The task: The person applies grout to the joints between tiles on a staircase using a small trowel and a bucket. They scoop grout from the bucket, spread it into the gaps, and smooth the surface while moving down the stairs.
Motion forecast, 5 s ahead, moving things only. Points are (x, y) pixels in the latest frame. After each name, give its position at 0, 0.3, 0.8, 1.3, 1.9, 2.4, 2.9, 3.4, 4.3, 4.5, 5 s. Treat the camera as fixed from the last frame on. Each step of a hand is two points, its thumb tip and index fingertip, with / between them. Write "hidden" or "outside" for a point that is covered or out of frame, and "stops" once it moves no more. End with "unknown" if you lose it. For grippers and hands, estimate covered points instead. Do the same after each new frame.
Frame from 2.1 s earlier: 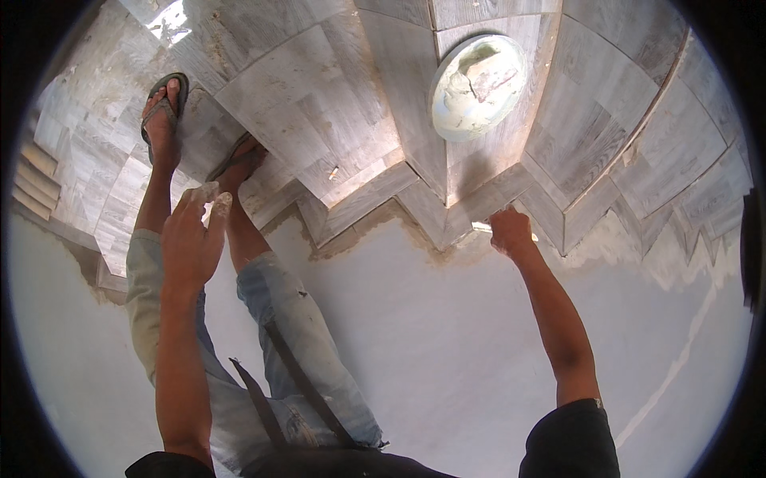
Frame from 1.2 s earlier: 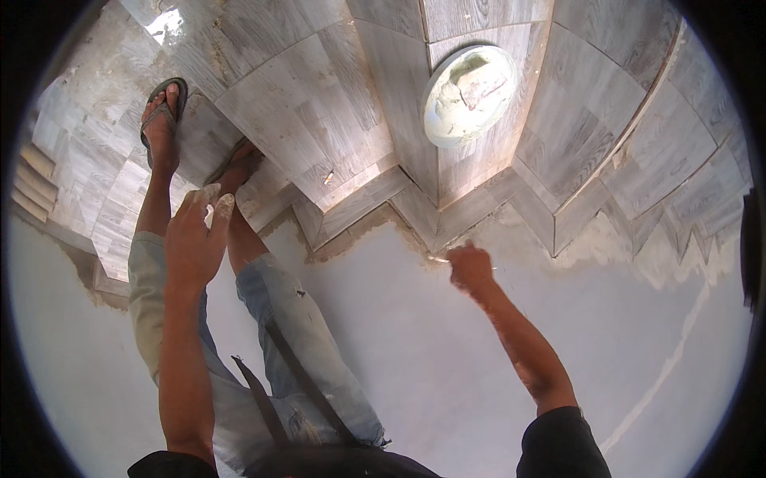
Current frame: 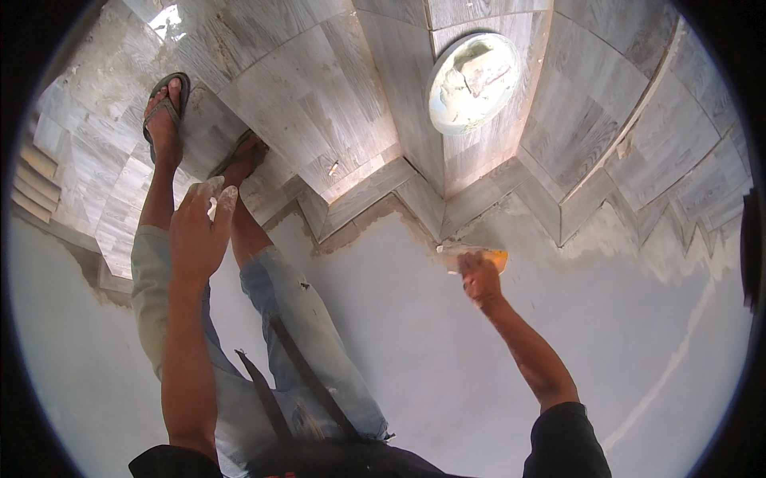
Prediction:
orange plastic grout scraper: (474, 258) (479, 260) (483, 257) (482, 271) (476, 262) (476, 253) (477, 251) (457, 286) (521, 229) (460, 263) (534, 222)
right hand: (466, 278)/(462, 261) (471, 275)/(468, 258) (470, 271)/(470, 255) (470, 276)/(468, 260) (467, 270)/(462, 255) (476, 272)/(464, 257) (471, 265)/(464, 254) (457, 296)/(452, 284) (505, 235)/(503, 227) (443, 270)/(444, 265) (521, 226)/(522, 219)

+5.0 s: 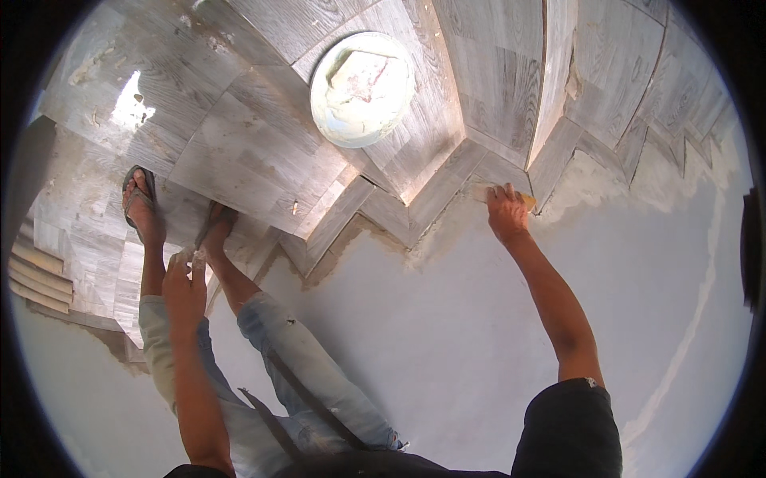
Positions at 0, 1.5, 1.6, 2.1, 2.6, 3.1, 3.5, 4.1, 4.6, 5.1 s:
orange plastic grout scraper: (502, 196) (484, 237) (483, 225) (496, 222) (465, 242) (468, 237) (468, 236) (468, 222) (497, 187) (452, 229)
left hand: (196, 257)/(190, 249) (196, 253)/(189, 249) (196, 254)/(189, 249) (195, 254)/(188, 250) (193, 256)/(187, 250) (193, 257)/(185, 248) (197, 255)/(190, 248) (197, 255)/(189, 248) (189, 254)/(181, 245) (205, 168)/(200, 140)
right hand: (489, 205)/(489, 197) (467, 248)/(461, 236) (469, 247)/(465, 231) (481, 221)/(481, 219) (458, 258)/(452, 244) (458, 245)/(454, 234) (470, 252)/(458, 240) (458, 235)/(455, 226) (472, 192)/(474, 188) (427, 231)/(428, 230)

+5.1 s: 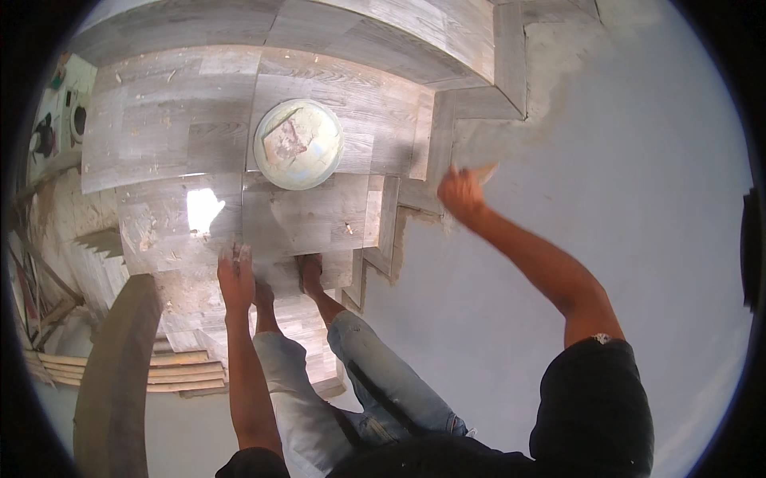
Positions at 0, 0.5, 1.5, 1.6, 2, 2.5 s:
orange plastic grout scraper: (472, 179) (452, 283) (401, 270) (405, 266) (406, 220) (422, 165)
left hand: (245, 251)/(235, 238) (248, 183)/(240, 171) (293, 145)/(289, 137) (311, 143)/(303, 134) (290, 126)/(285, 78) (276, 121)/(249, 61)
right hand: (449, 194)/(451, 192) (435, 296)/(437, 297) (416, 274)/(407, 267) (420, 271)/(410, 263) (424, 233)/(413, 222) (432, 183)/(424, 181)

